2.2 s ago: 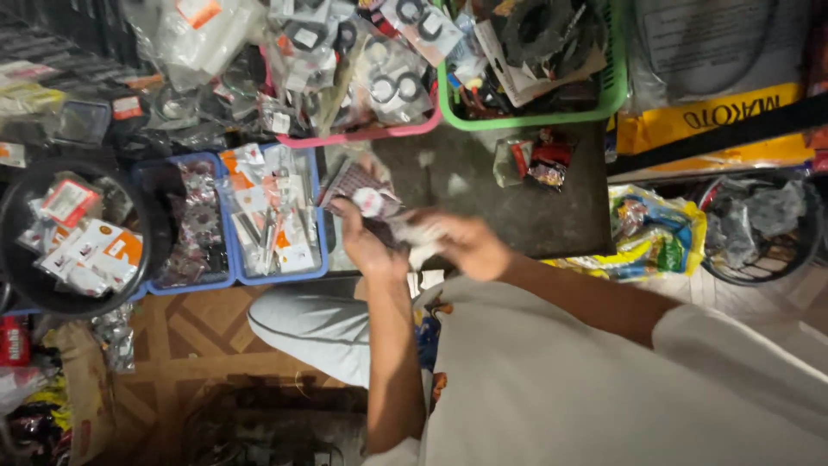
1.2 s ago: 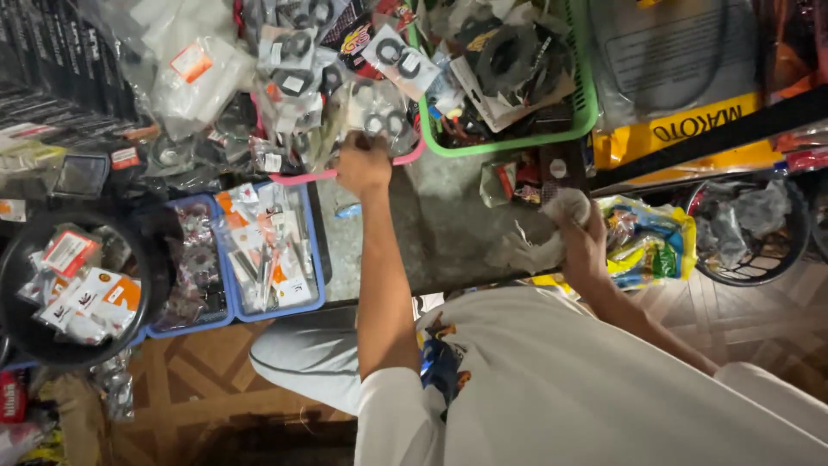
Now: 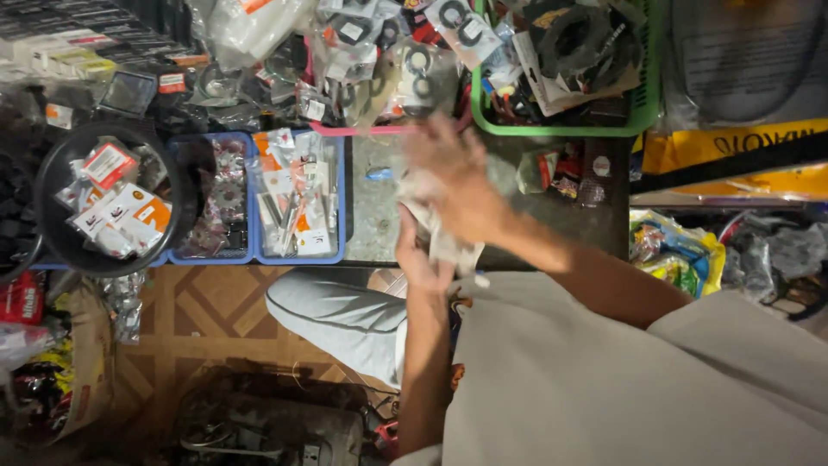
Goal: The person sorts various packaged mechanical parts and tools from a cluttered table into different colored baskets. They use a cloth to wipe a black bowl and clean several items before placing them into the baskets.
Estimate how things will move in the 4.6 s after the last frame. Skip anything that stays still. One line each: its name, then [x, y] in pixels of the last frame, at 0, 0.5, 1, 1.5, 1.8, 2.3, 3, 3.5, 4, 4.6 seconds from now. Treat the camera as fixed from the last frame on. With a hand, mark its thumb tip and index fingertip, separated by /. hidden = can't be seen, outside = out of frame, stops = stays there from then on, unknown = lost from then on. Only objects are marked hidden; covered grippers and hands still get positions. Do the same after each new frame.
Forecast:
off-white wiping cloth: [440, 227] [469, 208] [405, 251] [501, 180] [575, 213] [589, 205] [442, 187] [447, 182] [463, 177] [443, 192]
clear parts packet with red label: hidden [462, 178] [475, 197] [487, 215] [566, 163] stops
red-labelled packet of ring seals: hidden hidden hidden hidden hidden [386, 83] [425, 161] [458, 227] [454, 210] [444, 227]
left hand: [393, 207]/[410, 185] [407, 202]/[407, 194] [424, 263]/[410, 212] [391, 226]/[422, 210] [405, 209]/[411, 210] [369, 105]/[367, 104] [422, 193]/[446, 173] [406, 209]/[446, 169] [422, 220]/[433, 194] [435, 213]/[431, 196]
right hand: [422, 195]/[401, 154] [465, 224]/[452, 203] [407, 273]/[381, 227] [503, 181]/[511, 177] [615, 177]/[614, 175] [614, 177]/[605, 181] [440, 185]/[435, 144] [430, 175]/[424, 128] [453, 168]/[437, 133] [435, 211]/[434, 173]

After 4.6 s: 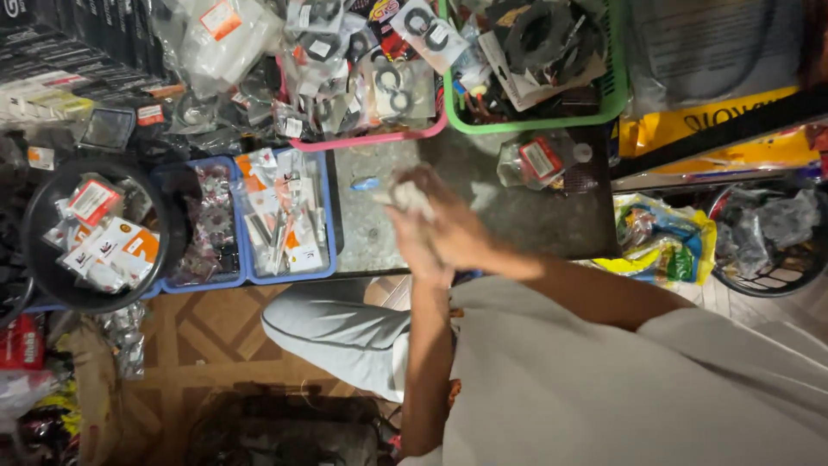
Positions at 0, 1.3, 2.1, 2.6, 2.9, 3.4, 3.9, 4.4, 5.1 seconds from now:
off-white wiping cloth: [411, 199] [513, 176] [569, 196] [430, 169] [417, 203] [398, 242] [458, 205] [421, 216] [490, 186]
red-labelled packet of ring seals: [420, 233] [495, 187] [533, 153] stops
clear packet of two ring seals: [395, 91] [395, 91] [397, 78] hidden hidden hidden [423, 204] [442, 198] [463, 192]
left hand: [412, 220]/[408, 203] [472, 187]/[472, 190] [387, 93]/[379, 97] [405, 184]/[416, 159] [372, 195]/[399, 155] [382, 228]/[388, 207] [397, 189]/[391, 187] [391, 220]/[399, 195] [438, 187]/[442, 172]
right hand: [405, 219]/[400, 181] [522, 165]/[525, 152] [596, 152]/[614, 153] [419, 179]/[407, 157] [425, 161]/[407, 126] [415, 212]/[375, 184] [447, 175]/[430, 178] [406, 207]/[399, 171] [475, 180]/[483, 162]

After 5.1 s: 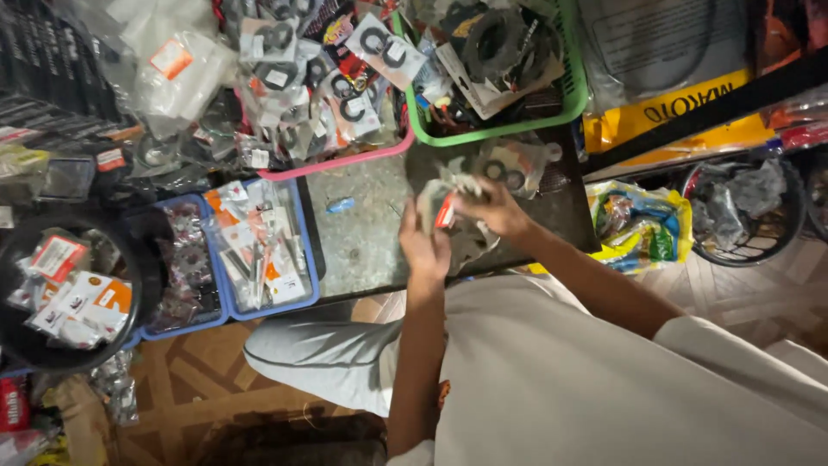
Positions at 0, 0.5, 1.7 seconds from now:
off-white wiping cloth: [468, 201] [533, 196] [485, 174]
clear packet of two ring seals: [441, 210] [519, 157] hidden
white card packet with two black rings: [349, 102] [349, 102] [363, 146]
left hand: [417, 207]/[418, 191] [403, 197]/[420, 198] [353, 170]/[348, 142]
right hand: [452, 197]/[459, 177] [536, 156]/[550, 148] [494, 162]/[490, 151]

